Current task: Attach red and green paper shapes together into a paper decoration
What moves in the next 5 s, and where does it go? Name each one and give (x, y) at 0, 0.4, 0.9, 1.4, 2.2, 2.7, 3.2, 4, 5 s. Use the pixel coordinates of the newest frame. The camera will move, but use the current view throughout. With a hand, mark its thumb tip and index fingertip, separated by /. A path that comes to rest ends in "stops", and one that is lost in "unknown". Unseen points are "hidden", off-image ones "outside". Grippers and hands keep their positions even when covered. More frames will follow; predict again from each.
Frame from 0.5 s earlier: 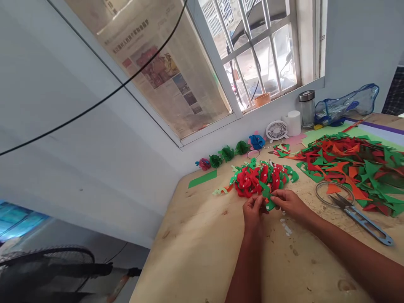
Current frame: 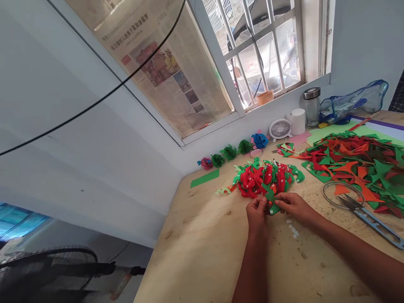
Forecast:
red paper shape with white dots: hidden hidden hidden hidden (250, 195) (262, 188) (265, 192) (267, 189) (272, 191)
left hand: (266, 198)/(267, 203) (263, 197)/(265, 203) (255, 196)/(255, 195) (256, 189)/(252, 180) (246, 192)/(246, 193) (261, 200)/(262, 196) (266, 203)/(267, 195) (269, 204)/(271, 193) (266, 208)/(265, 189)
right hand: (273, 203)/(273, 207) (273, 205)/(272, 208) (276, 199)/(276, 202) (276, 197)/(277, 201) (276, 198)/(275, 200) (277, 198)/(275, 198) (277, 198)/(276, 200) (277, 196)/(276, 191) (278, 195)/(277, 200)

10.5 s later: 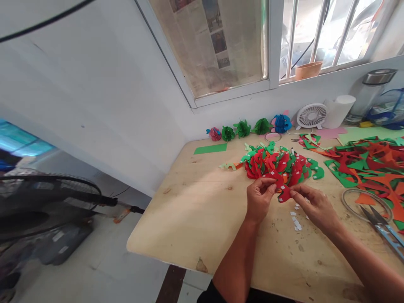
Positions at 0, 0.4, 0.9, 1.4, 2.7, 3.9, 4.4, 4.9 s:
green-topped stack of paper shapes: (283, 191) (284, 191) (286, 192) (288, 192) (290, 193) (290, 200) stops
red paper shape with white dots: (282, 187) (283, 188) (285, 188) (287, 186) (289, 189) (289, 197) stops
left hand: (279, 185)/(277, 183) (279, 187)/(278, 184) (281, 186)/(279, 184) (282, 190)/(282, 185) (286, 190)/(284, 185) (286, 190)/(280, 178) (283, 192)/(280, 187) (278, 190)/(279, 187)
right hand: (291, 192)/(288, 199) (291, 191)/(288, 195) (292, 191)/(288, 185) (288, 194)/(286, 187) (292, 188)/(286, 190) (287, 194)/(287, 200) (287, 198)/(286, 203) (285, 199)/(285, 204)

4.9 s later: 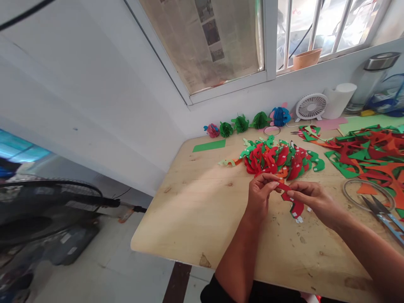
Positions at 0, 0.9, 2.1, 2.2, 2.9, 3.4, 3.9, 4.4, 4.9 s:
green-topped stack of paper shapes: (288, 195) (289, 187) (285, 181) stops
left hand: (278, 184)/(279, 181) (275, 180)/(274, 177) (278, 182)/(276, 176) (278, 183)/(276, 175) (277, 182)/(275, 175) (283, 185)/(282, 186) (280, 182)/(276, 180) (280, 180)/(275, 179) (280, 180)/(273, 172)
right hand: (286, 193)/(286, 198) (289, 186)/(287, 192) (289, 188)/(286, 191) (290, 188)/(286, 191) (290, 188)/(287, 190) (293, 184)/(290, 186) (290, 185)/(287, 188) stops

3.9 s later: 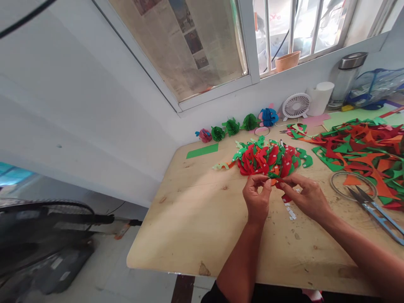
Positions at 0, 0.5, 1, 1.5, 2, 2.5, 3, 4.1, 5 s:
left hand: (271, 181)/(268, 180) (270, 180)/(266, 179) (270, 180)/(264, 172) (271, 178)/(273, 181) (269, 177)/(273, 176) (276, 181)/(272, 182) (272, 181)/(269, 181) (285, 189)/(284, 182) (286, 189)/(282, 180)
right hand: (281, 184)/(279, 187) (280, 185)/(277, 186) (279, 185)/(277, 188) (277, 188)/(275, 192) (277, 184)/(278, 191) (283, 177)/(281, 187) (277, 185)/(276, 189) (286, 176)/(285, 177) (285, 174)/(287, 186)

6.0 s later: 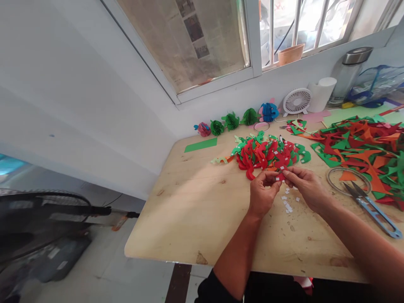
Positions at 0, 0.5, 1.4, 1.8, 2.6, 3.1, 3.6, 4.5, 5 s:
green-topped stack of paper shapes: (280, 177) (278, 176) (269, 181) (269, 181) (272, 177) (273, 175) (276, 175) stops
red paper shape with white dots: (281, 174) (278, 173) (266, 177) (265, 177) (274, 187) (275, 179) (278, 179) stops
left hand: (283, 182)/(280, 175) (276, 176)/(273, 172) (264, 172)/(263, 174) (262, 173)/(262, 175) (275, 178)/(278, 179) (277, 180)/(281, 183) stops
right hand: (282, 171)/(286, 181) (280, 174)/(285, 184) (272, 185)/(275, 194) (273, 186)/(274, 193) (279, 179)/(272, 176) (280, 178)/(274, 177) (281, 177)/(278, 179) stops

